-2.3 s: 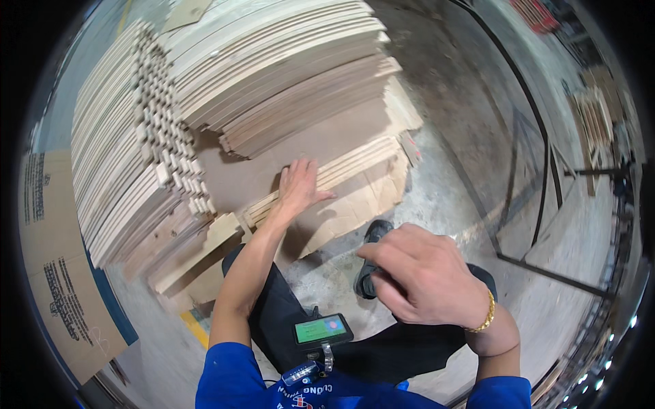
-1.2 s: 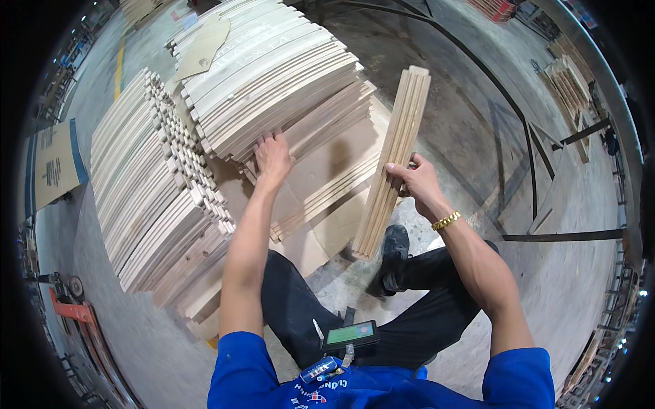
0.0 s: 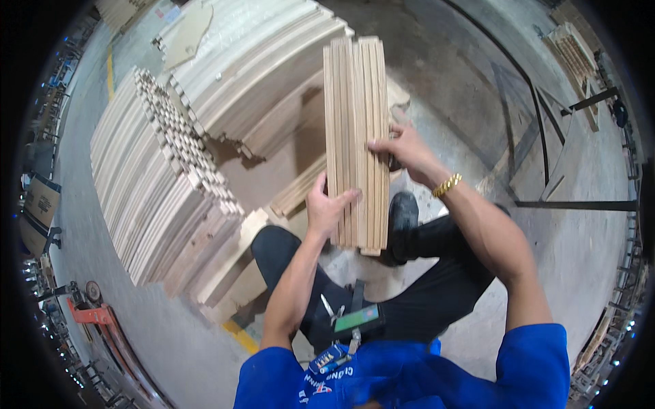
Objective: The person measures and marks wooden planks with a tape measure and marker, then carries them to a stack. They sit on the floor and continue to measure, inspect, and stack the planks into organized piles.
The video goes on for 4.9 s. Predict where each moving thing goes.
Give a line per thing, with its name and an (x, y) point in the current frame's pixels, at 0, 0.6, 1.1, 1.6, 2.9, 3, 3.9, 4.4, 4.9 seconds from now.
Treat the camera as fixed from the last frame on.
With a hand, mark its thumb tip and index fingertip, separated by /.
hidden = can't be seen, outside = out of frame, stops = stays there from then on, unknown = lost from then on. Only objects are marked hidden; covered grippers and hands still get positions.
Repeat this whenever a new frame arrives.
grooved wooden plank: (372, 145) (374, 168) (378, 162) (375, 163) (362, 197) (360, 199) (354, 164) stops
grooved wooden plank: (342, 143) (344, 171) (344, 170) (342, 169) (346, 196) (344, 198) (342, 166) stops
red and black tape measure: hidden (398, 154) (399, 152) (396, 151) hidden hidden (370, 164) stops
left hand: (358, 190)/(341, 170) (360, 182)/(347, 169) (362, 178)/(357, 171) (359, 180)/(355, 173) (351, 228)/(347, 191) (352, 229)/(345, 191) unknown
right hand: (367, 143)/(373, 137) (369, 130)/(371, 137) (373, 128)/(373, 135) (370, 130)/(371, 137) (350, 166)/(343, 137) (350, 166)/(350, 135) (345, 184)/(349, 154) stops

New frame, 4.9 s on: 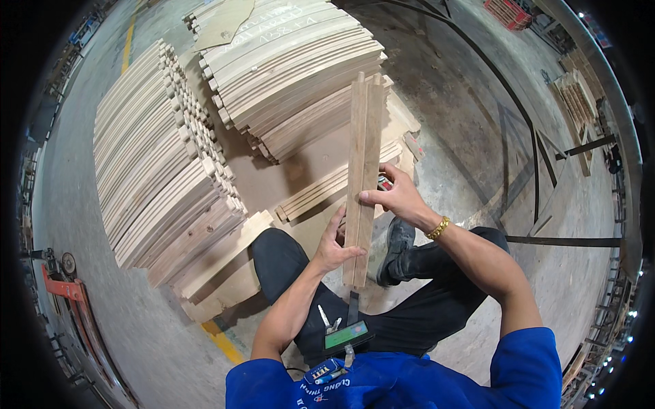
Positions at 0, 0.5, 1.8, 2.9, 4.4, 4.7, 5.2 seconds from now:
grooved wooden plank: (370, 180) (383, 192) (376, 183) (361, 198) (366, 198) (366, 197) (363, 192)
grooved wooden plank: (356, 180) (369, 192) (326, 199) (329, 211) (335, 208) (336, 206) (326, 202)
red and black tape measure: (385, 183) (398, 173) hidden hidden (388, 192) (387, 190) (388, 199)
left hand: (365, 257)/(344, 202) (384, 215)/(361, 166) (346, 206)/(320, 183) (348, 208)/(333, 186) (351, 206)/(336, 188) (354, 209)/(337, 189) (353, 217)/(334, 193)
right hand: (361, 194)/(367, 169) (377, 147)/(377, 154) (396, 201)/(361, 187) (378, 203)/(357, 197) (363, 198)/(364, 192) (364, 197)/(364, 191) (364, 210)/(365, 194)

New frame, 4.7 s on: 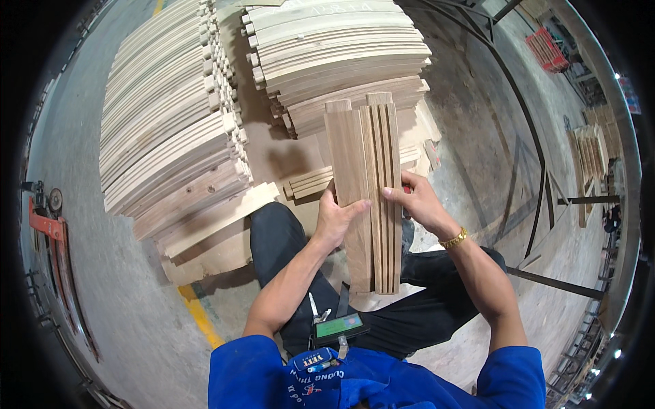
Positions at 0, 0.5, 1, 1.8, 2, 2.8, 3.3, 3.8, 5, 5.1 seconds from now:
grooved wooden plank: (385, 192) (384, 187) (385, 189) (391, 204) (405, 203) (339, 109) (354, 155) (363, 180) (356, 193) (366, 186)
grooved wooden plank: (352, 194) (344, 188) (342, 191) (358, 211) (358, 209) (315, 142) (319, 174) (331, 194) (340, 199) (351, 188)
red and black tape measure: (407, 190) (407, 199) (408, 203) (417, 180) (427, 177) (441, 196) (425, 182) (396, 192) (376, 209) (383, 199)
left hand: (371, 202)/(356, 177) (368, 210)/(353, 181) (366, 212)/(354, 187) (368, 170)/(359, 157) (345, 137)/(353, 132) (250, 93)/(263, 81) (318, 146)/(315, 123) (347, 184)/(335, 165) (340, 183)/(362, 175) (343, 183)/(362, 177)
right hand: (384, 192)/(383, 186) (382, 205)/(385, 190) (383, 211)/(390, 199) (394, 159)/(389, 160) (409, 148)/(385, 140) (428, 190)/(413, 175) (408, 190)/(401, 156) (374, 207)/(383, 170) (359, 229)/(365, 181) (363, 215)/(374, 172)

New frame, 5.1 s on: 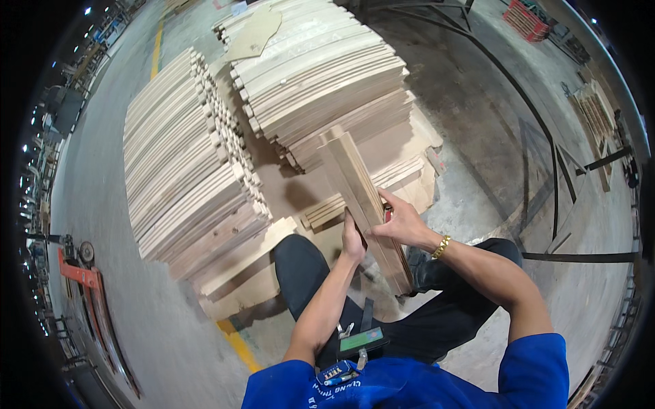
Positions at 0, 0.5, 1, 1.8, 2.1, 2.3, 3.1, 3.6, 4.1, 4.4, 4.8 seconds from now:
grooved wooden plank: (372, 204) (394, 178) (373, 189) (369, 185) (367, 183) (365, 183) (373, 186) stops
grooved wooden plank: (358, 210) (381, 177) (354, 189) (351, 186) (349, 183) (347, 183) (353, 187) stops
red and black tape measure: (388, 214) (402, 197) (390, 218) stops
left hand: (351, 206)/(369, 197) (394, 239)/(365, 200) (390, 236)/(366, 212) (391, 238)/(362, 214) (391, 237)/(359, 212) (391, 237)/(355, 212) (396, 240)/(364, 210) stops
right hand: (371, 232)/(377, 191) (380, 205)/(400, 174) (364, 234)/(379, 181) (364, 234)/(378, 180) (364, 231)/(379, 179) (364, 230)/(378, 179) (364, 234)/(375, 179) stops

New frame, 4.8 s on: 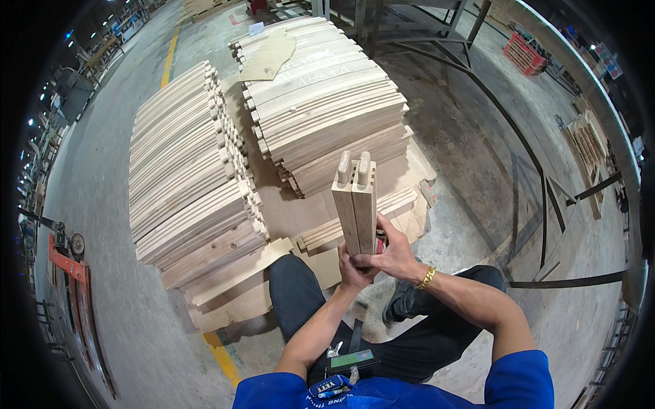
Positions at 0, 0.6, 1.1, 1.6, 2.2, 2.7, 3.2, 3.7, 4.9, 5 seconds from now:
grooved wooden plank: (365, 216) (382, 195) (352, 157) (352, 161) (349, 162) (349, 162) hidden hidden hidden hidden
grooved wooden plank: (347, 216) (372, 190) (349, 189) (349, 189) (364, 190) (363, 194) (354, 164) (342, 156) hidden hidden
grooved wooden plank: (334, 232) (334, 232) (334, 232) (334, 232) (334, 232) (334, 232) (334, 232) (359, 219) (347, 183) (346, 195)
red and black tape measure: (381, 244) (367, 192) (358, 162) (373, 164) hidden hidden (427, 156) (456, 157) (401, 191) (402, 193)
left hand: (385, 262)/(356, 236) (338, 266)/(330, 244) (275, 181)/(271, 180) (285, 200)/(277, 197) (332, 215)/(316, 202) (311, 205)/(302, 203) (292, 195)/(285, 188) (352, 232)/(340, 211) (378, 190)/(368, 165) (375, 190)/(366, 168)
right hand: (356, 259)/(369, 210) (383, 178)/(392, 179) (357, 143)/(358, 152) (370, 141)/(374, 150) (377, 166)/(378, 174) (418, 169)/(425, 177) (425, 137)/(424, 144) (437, 141)/(441, 127) (387, 175)/(387, 170) (385, 176)/(388, 170)

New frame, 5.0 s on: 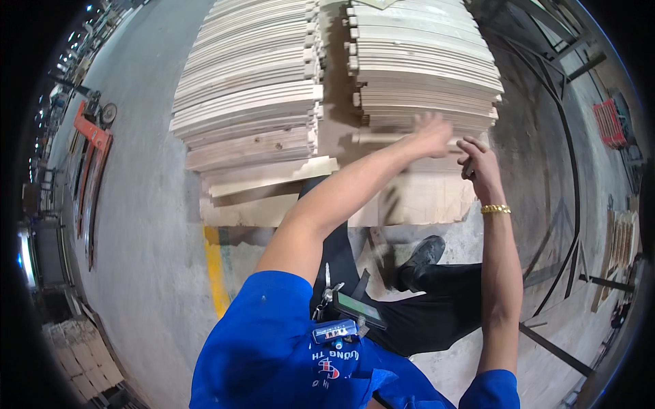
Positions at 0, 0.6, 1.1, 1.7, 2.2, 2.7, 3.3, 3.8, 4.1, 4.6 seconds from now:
grooved wooden plank: (420, 140) (423, 164) (435, 170) (419, 98) hidden hidden hidden hidden hidden hidden
pale wooden plank: (272, 176) (272, 176) (272, 176) (272, 176) (272, 176) (274, 176) (252, 180) (243, 163) (249, 169) (251, 158)
red and black tape measure: (468, 168) (522, 167) (527, 170) (532, 172) (519, 169) (513, 183) (505, 179) (495, 172) (483, 171) (482, 171)
left hand: (443, 152)/(443, 128) (418, 182)/(423, 158) (425, 182)/(426, 165) (425, 110)/(435, 87) (273, 173)/(267, 180) (263, 177)/(264, 178) (233, 185)/(236, 177) (220, 167)/(229, 166) (222, 164)/(229, 160) (225, 148)/(230, 144)
right hand: (461, 143)/(463, 140) (530, 141)/(524, 136) (536, 145)/(530, 138) (543, 148)/(536, 139) (523, 146)/(518, 136) (515, 159)/(512, 150) (507, 154)/(504, 145) (492, 146)/(491, 139) (481, 146)/(479, 139) (478, 147)/(477, 140)

